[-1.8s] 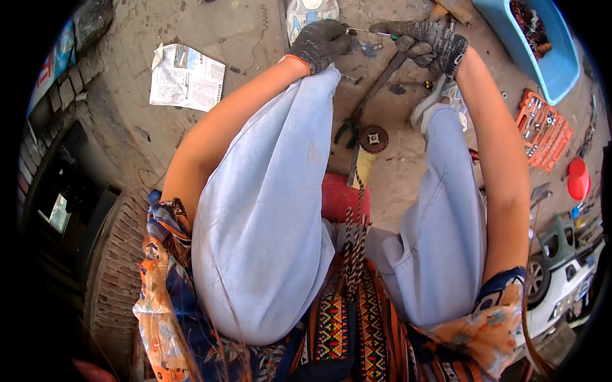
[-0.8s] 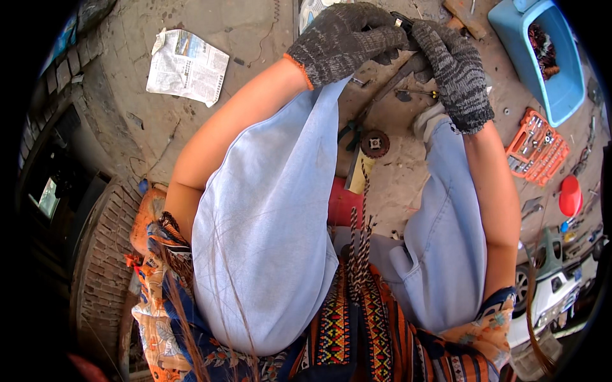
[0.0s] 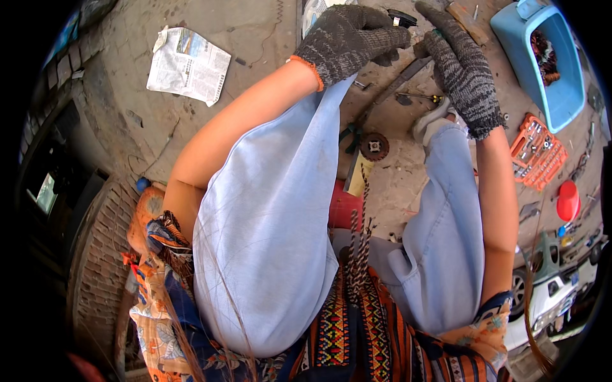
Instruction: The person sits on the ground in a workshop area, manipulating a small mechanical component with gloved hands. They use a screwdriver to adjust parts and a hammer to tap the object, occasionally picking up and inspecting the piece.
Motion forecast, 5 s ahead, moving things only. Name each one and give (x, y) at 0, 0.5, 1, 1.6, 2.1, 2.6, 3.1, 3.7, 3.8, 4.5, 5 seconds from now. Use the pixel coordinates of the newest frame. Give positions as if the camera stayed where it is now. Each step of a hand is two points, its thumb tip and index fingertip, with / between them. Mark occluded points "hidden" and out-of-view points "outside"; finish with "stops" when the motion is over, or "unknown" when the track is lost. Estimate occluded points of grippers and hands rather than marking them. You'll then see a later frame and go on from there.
green-handled screwdriver: hidden (463, 60) (465, 67) (461, 63) (452, 50) (439, 35) (417, 24) (400, 43) (399, 42) hidden hidden
small black plastic component: (403, 18) (430, 67) (428, 69) (426, 58) (424, 49) (413, 32) (372, 2) (354, 3) (355, 5) (331, 24) (319, 30)
left hand: (404, 37)/(399, 41) (398, 62)/(420, 42) (401, 65)/(424, 37) (398, 54)/(424, 30) (399, 49)/(426, 23) outside/(409, 22) outside outside outside (317, 10)/(337, 13) (306, 20)/(326, 19)
right hand: (430, 40)/(422, 20) (436, 91)/(452, 48) (434, 97)/(454, 52) (452, 91)/(464, 52) (442, 83)/(460, 46) (421, 56)/(437, 35) (408, 35)/(410, 18) (412, 61)/(406, 36) (412, 58)/(404, 35) (356, 45)/(355, 33) (339, 59)/(337, 52)

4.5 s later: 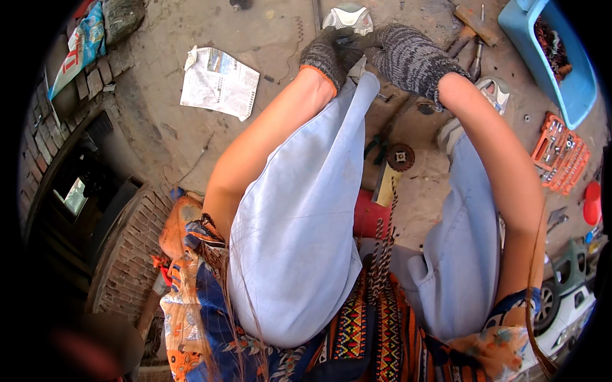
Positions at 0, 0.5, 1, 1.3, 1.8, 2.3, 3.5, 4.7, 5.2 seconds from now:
green-handled screwdriver: hidden hidden (366, 61) (445, 88) hidden hidden (447, 52) (426, 62) (431, 67)
small black plastic component: (346, 40) (337, 47) (337, 39) (424, 28) (490, 63) (476, 25) outside (392, 33) (366, 12)
small brass contact plate: hidden hidden hidden (390, 15) (468, 63) (431, 1) outside (350, 1) outside
left hand: (331, 28)/(350, 29) (324, 38)/(342, 35) (328, 25)/(343, 26) (420, 43)/(432, 12) (466, 99)/(486, 38) (446, 53)/(457, 22) outside outside/(407, 10) outside/(416, 1)
right hand: (369, 59)/(368, 47) (357, 74)/(354, 67) (371, 75)/(358, 56) (452, 78)/(435, 77) (462, 90)/(454, 81) (437, 109)/(433, 112) (445, 65)/(443, 47) (433, 94)/(430, 64) (449, 74)/(424, 64)

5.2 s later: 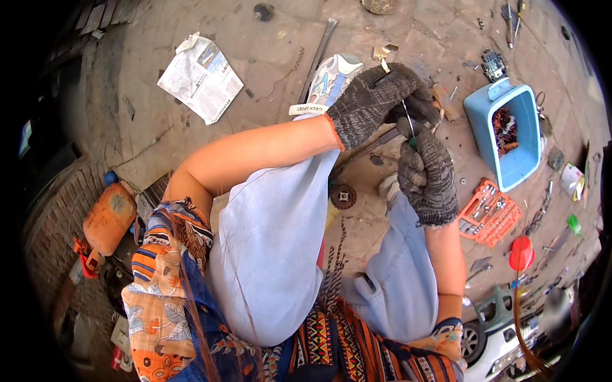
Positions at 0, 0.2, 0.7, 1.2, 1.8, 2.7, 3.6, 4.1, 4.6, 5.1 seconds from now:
green-handled screwdriver: (412, 134) (420, 129) hidden hidden (441, 150) (453, 120) (474, 131) (465, 126) (478, 126) (486, 143)
small black plastic component: (386, 79) (391, 86) (406, 108) (436, 112) (410, 50) (378, 46) (451, 118) (442, 123) (458, 139) (473, 156)
small brass contact plate: (384, 65) (405, 39) (428, 81) (447, 69) (383, 7) (384, 58) (442, 113) (438, 117) (434, 123) (429, 128)
left hand: (407, 75)/(425, 86) (406, 52)/(444, 76) (441, 121)/(441, 120) (473, 131)/(471, 125) (387, 46)/(403, 40) (364, 56)/(361, 39) (442, 123)/(449, 106) (429, 141)/(439, 127) (435, 151)/(445, 140) (423, 134)/(436, 134)
right hand: (425, 142)/(407, 130) (418, 143)/(415, 124) (414, 175)/(423, 151) (431, 172)/(431, 154) (434, 157)/(439, 147) (440, 115)/(436, 114) (460, 131)/(452, 122) (447, 131)/(446, 123) (444, 141)/(452, 131) (489, 146)/(469, 142)

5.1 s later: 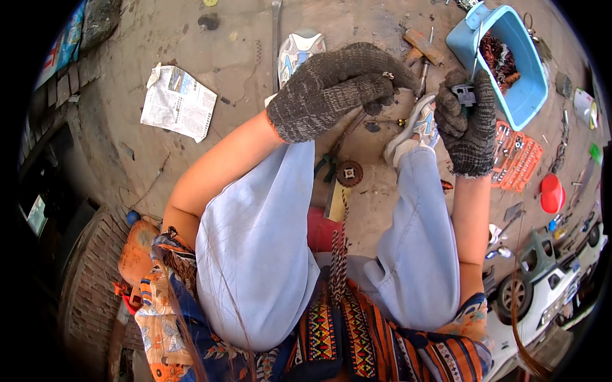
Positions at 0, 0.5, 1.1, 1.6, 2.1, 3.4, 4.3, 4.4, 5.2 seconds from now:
green-handled screwdriver: (473, 74) (437, 62) (429, 89) (440, 78) (436, 82) (385, 108) hidden hidden hidden
small black plastic component: (464, 95) (427, 105) (392, 49) (358, 10) stops
small brass contact plate: (388, 75) (389, 84) (389, 85) (397, 85) (396, 78) (349, 48) hidden hidden (334, 29)
rusty hammer: (409, 59) (409, 59) (409, 59) (409, 59) (409, 59) (409, 59) (384, 81) (385, 79) (361, 62)
left hand: (383, 84)/(402, 79) (383, 93)/(403, 76) (378, 86)/(399, 62) (379, 88)/(392, 63) (374, 88)/(384, 68) (343, 45)/(346, 41) (333, 23)/(332, 18) (334, 23)/(332, 18) (303, 29)/(300, 25)
right hand: (478, 78)/(454, 79) (424, 98)/(420, 85) (406, 101)/(406, 82) (414, 87)/(409, 82) (407, 91)/(409, 81) (381, 117)/(385, 104) (389, 100)/(374, 93) (391, 98)/(376, 90) (377, 106)/(369, 117)

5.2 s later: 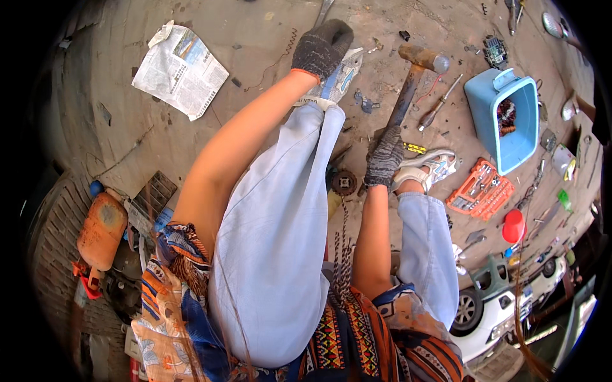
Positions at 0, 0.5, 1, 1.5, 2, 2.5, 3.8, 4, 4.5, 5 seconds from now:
rusty hammer: (407, 94) (390, 79) (386, 88) (390, 84) (371, 83) (367, 81) (395, 122) (430, 139) stops
left hand: (351, 36)/(347, 30) (345, 59)/(343, 51) (348, 60)/(346, 51) (347, 58)/(345, 50) (347, 62)/(345, 52) (348, 65)/(345, 55) (375, 30)/(370, 23) (369, 34)/(367, 30) (379, 30)/(379, 28) (379, 32)/(377, 31)
right hand: (392, 128)/(378, 135) (387, 114)/(377, 123) (379, 115)/(379, 124) (402, 100)/(379, 107) (377, 102)/(368, 117) (378, 104)/(371, 119) (385, 139)/(385, 145) (393, 120)/(393, 122) (391, 80)/(386, 79) (399, 76)/(393, 74)

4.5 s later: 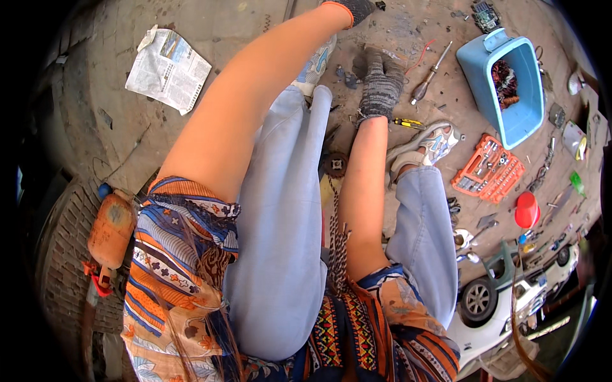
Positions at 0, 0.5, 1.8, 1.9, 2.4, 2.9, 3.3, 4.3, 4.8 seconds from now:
brown-handled screwdriver: (429, 76) (429, 76) (429, 76) (429, 76) (429, 76) (429, 76) (431, 74) (367, 48) (346, 59)
left hand: (359, 7)/(360, 6) (359, 8)/(358, 9) (422, 56)/(420, 44) (423, 59)/(420, 46) (428, 58)/(425, 47) (425, 58)/(425, 48) (363, 29)/(357, 28) (349, 6)/(328, 4) (327, 3)/(318, 2)
right hand: (373, 52)/(369, 53) (379, 46)/(374, 46) (436, 69)/(446, 57) (437, 69)/(445, 59) (442, 69)/(433, 62) (434, 64)/(423, 59) (424, 83)/(434, 87) (361, 61)/(375, 58) (348, 68)/(356, 57)

